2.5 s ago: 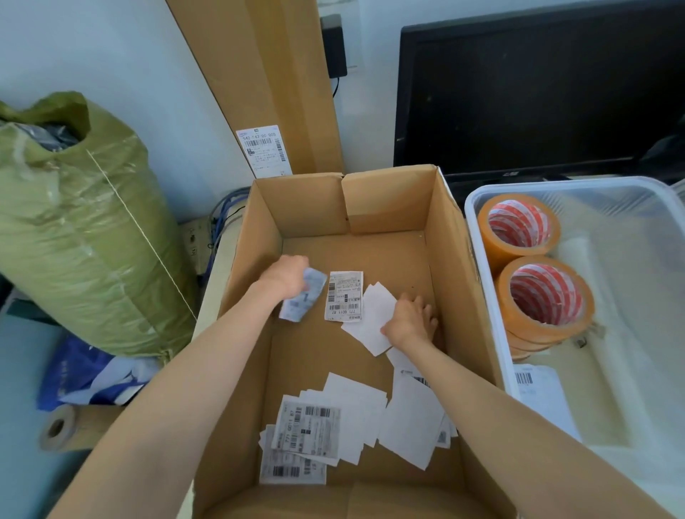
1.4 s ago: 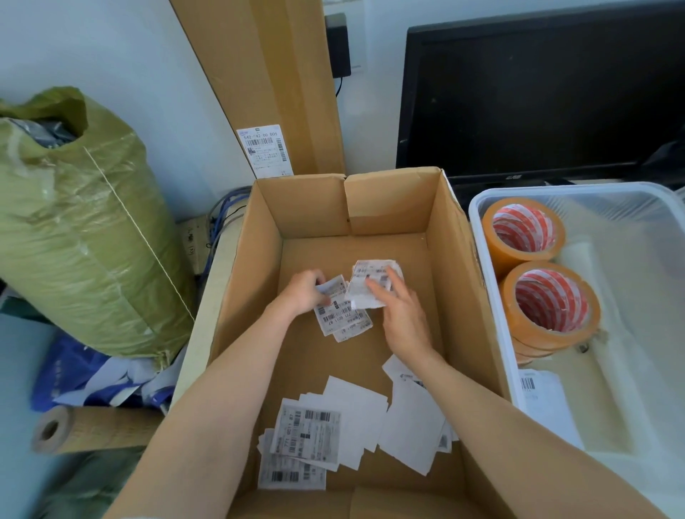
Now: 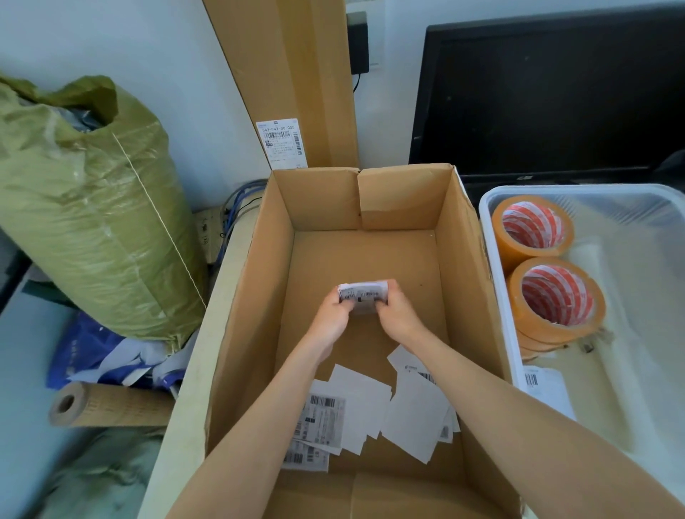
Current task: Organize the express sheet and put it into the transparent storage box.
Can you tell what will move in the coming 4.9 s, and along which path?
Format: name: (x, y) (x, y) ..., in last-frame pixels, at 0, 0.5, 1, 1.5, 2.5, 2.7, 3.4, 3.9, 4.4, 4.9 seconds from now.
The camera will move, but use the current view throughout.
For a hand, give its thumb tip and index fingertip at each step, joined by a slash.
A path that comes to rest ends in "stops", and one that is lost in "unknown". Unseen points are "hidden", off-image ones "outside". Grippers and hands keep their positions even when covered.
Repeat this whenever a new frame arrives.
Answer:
stack of white shipping labels: (363, 296) (391, 300) (508, 329) (496, 337) (466, 329) (470, 333) (445, 307) (385, 301) (360, 314) (377, 290)
left hand: (350, 300)/(358, 287) (373, 298)/(385, 291) (427, 400)/(420, 351) (391, 362)/(388, 367) (424, 367)/(418, 317) (426, 378)/(417, 317) (363, 324)/(361, 319) (362, 298)/(362, 270) (348, 323)/(342, 290) (355, 272)/(360, 256)
right hand: (383, 303)/(374, 293) (412, 286)/(403, 280) (510, 321)/(500, 309) (498, 321)/(488, 315) (455, 320)/(440, 288) (450, 325)/(437, 291) (452, 314)/(450, 277) (396, 308)/(377, 283) (386, 319)/(368, 302) (396, 271)/(382, 261)

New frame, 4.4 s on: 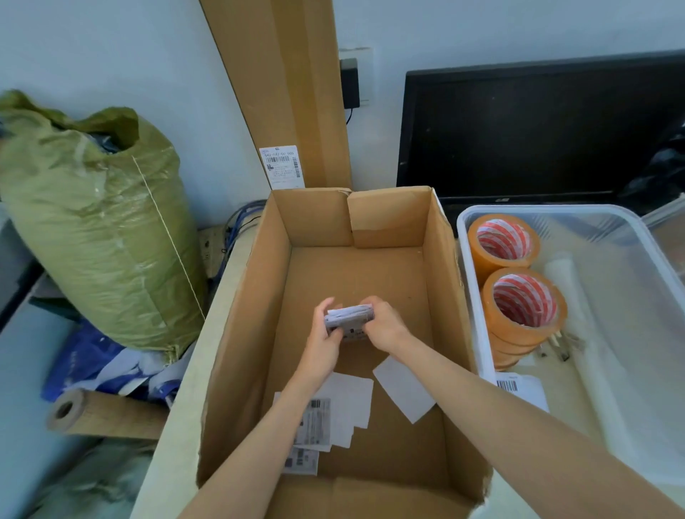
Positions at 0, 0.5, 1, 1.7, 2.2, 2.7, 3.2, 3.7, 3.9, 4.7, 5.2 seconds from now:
stack of white shipping labels: (349, 319) (360, 292) (496, 305) (530, 411) stops
stack of white shipping labels: (324, 415) (324, 415) (324, 415) (324, 415) (324, 415) (324, 415) (324, 415) (324, 415) (324, 415) (316, 427) (355, 324)
left hand: (338, 330)/(334, 299) (345, 279)/(349, 266) (457, 291)/(461, 265) (451, 345)/(471, 343) (414, 338)/(428, 336) (404, 384)/(381, 362) (363, 355)/(362, 360) (347, 360)/(341, 335) (318, 414)/(321, 377) (335, 414)/(322, 412) (343, 330)/(347, 315)
right hand: (375, 327)/(359, 311) (381, 279)/(369, 270) (492, 327)/(494, 315) (550, 403)/(536, 402) (552, 387)/(524, 369) (474, 360)/(456, 356) (434, 341)/(421, 320) (388, 344)/(375, 341) (383, 335)/(368, 335) (395, 346)/(382, 342) (378, 320)/(369, 312)

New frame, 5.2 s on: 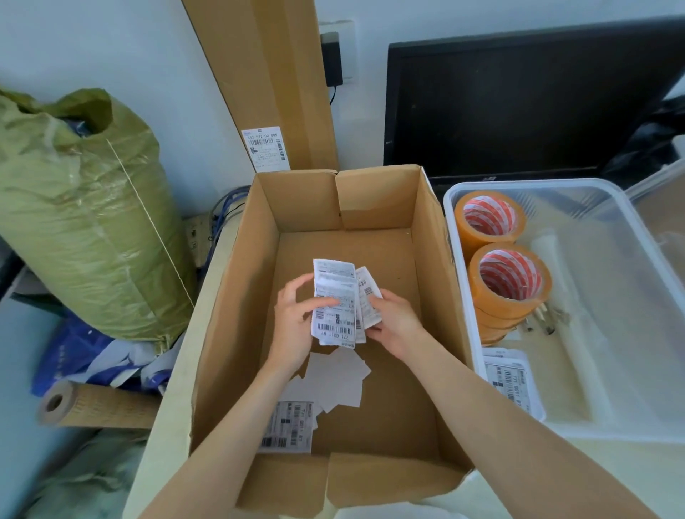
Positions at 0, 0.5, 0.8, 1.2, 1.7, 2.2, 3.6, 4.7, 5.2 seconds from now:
stack of white shipping labels: (342, 304) (337, 309) (333, 313) (351, 317) (354, 301) (347, 289) (360, 294) stops
left hand: (332, 311)/(336, 297) (309, 267)/(312, 260) (311, 268)/(314, 264) (277, 257)/(279, 248) (305, 288)/(294, 277) (313, 293)/(308, 283) (330, 315)/(343, 291) (330, 299)/(333, 290) (277, 286)/(262, 279)
right hand: (367, 300)/(358, 293) (353, 319)/(350, 304) (342, 324)/(338, 311) (364, 320)/(358, 306) (368, 303)/(366, 287) (364, 288)/(361, 276) (368, 291)/(362, 283) (361, 287)/(362, 299) (376, 290)/(371, 290)

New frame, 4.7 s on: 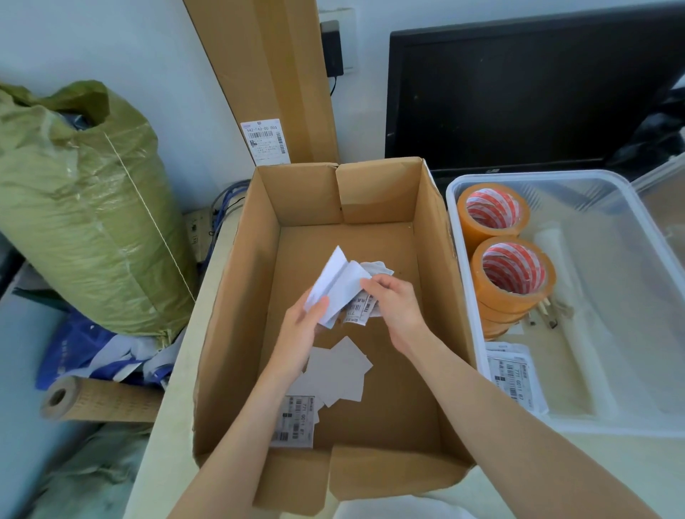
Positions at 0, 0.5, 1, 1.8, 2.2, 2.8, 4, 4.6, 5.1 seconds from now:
stack of white shipping labels: (353, 291) (358, 292) (361, 290) (362, 287) (342, 285) (354, 298) (372, 306) (372, 300) (341, 306)
left hand: (331, 293)/(334, 284) (278, 281)/(262, 273) (294, 295)/(301, 285) (288, 282)/(262, 268) (315, 291)/(318, 291) (334, 302)/(334, 281) (335, 384)/(323, 347) (286, 301)/(301, 300) (309, 294)/(315, 298)
right hand: (362, 281)/(363, 293) (377, 284)/(372, 284) (376, 284)/(378, 278) (367, 292)/(375, 278) (346, 286)/(340, 271) (377, 306)/(367, 286) (399, 302)/(378, 287) (394, 293)/(382, 278) (357, 294)/(352, 292)

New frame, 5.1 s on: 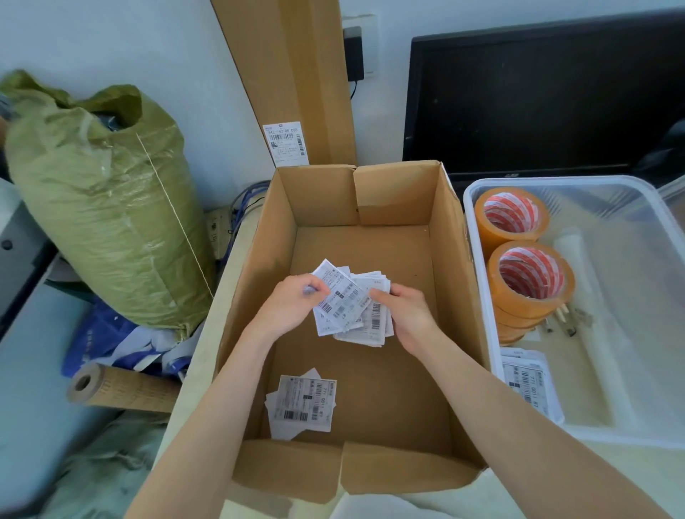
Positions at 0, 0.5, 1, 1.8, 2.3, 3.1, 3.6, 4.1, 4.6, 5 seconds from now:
stack of white shipping labels: (355, 305) (370, 304) (371, 307) (358, 300) (350, 319) (350, 325) (368, 314) (563, 347) (523, 381) (524, 377)
left hand: (324, 292)/(330, 297) (302, 391)/(311, 352) (299, 392)/(304, 374) (335, 281)/(332, 264) (329, 324)/(333, 286) (324, 296)/(336, 293) (334, 273)/(356, 295) (513, 282)/(537, 299) (526, 310)/(552, 311) (523, 317)/(554, 320)
right hand: (371, 294)/(366, 292) (382, 299)/(378, 291) (382, 303)/(377, 293) (371, 302)/(362, 294) (381, 325)/(366, 318) (369, 327)/(362, 314) (383, 296)/(377, 307) (575, 325)/(563, 329) (550, 368)/(528, 366) (595, 335)/(565, 324)

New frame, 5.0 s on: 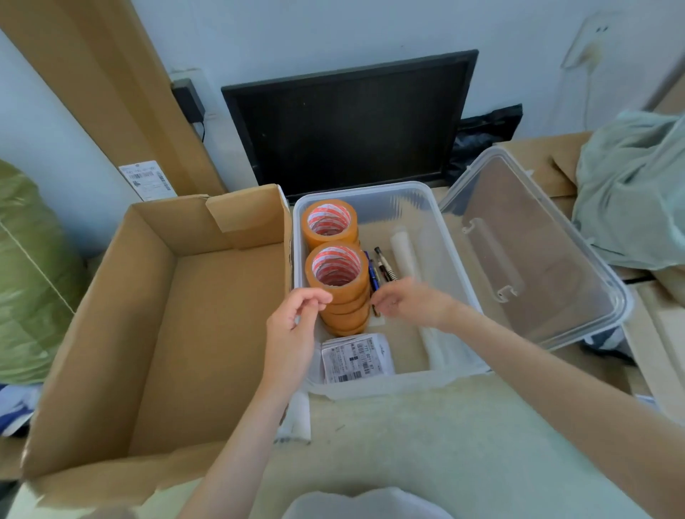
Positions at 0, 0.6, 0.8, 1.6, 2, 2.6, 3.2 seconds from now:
transparent storage box lid: (530, 251) (530, 251) (519, 260) (434, 196) (391, 275) (384, 271) (384, 276)
left hand: (311, 301)/(331, 299) (337, 315)/(354, 325) (338, 315)/(353, 324) (317, 294)/(325, 276) (309, 313)/(295, 284) (307, 329)/(297, 295) (307, 336)/(313, 306)
right hand: (389, 308)/(372, 304) (505, 354)/(508, 360) (499, 356)/(511, 368) (501, 310)/(491, 268) (464, 369)/(414, 320) (443, 317)/(462, 284) (453, 330)/(469, 294)

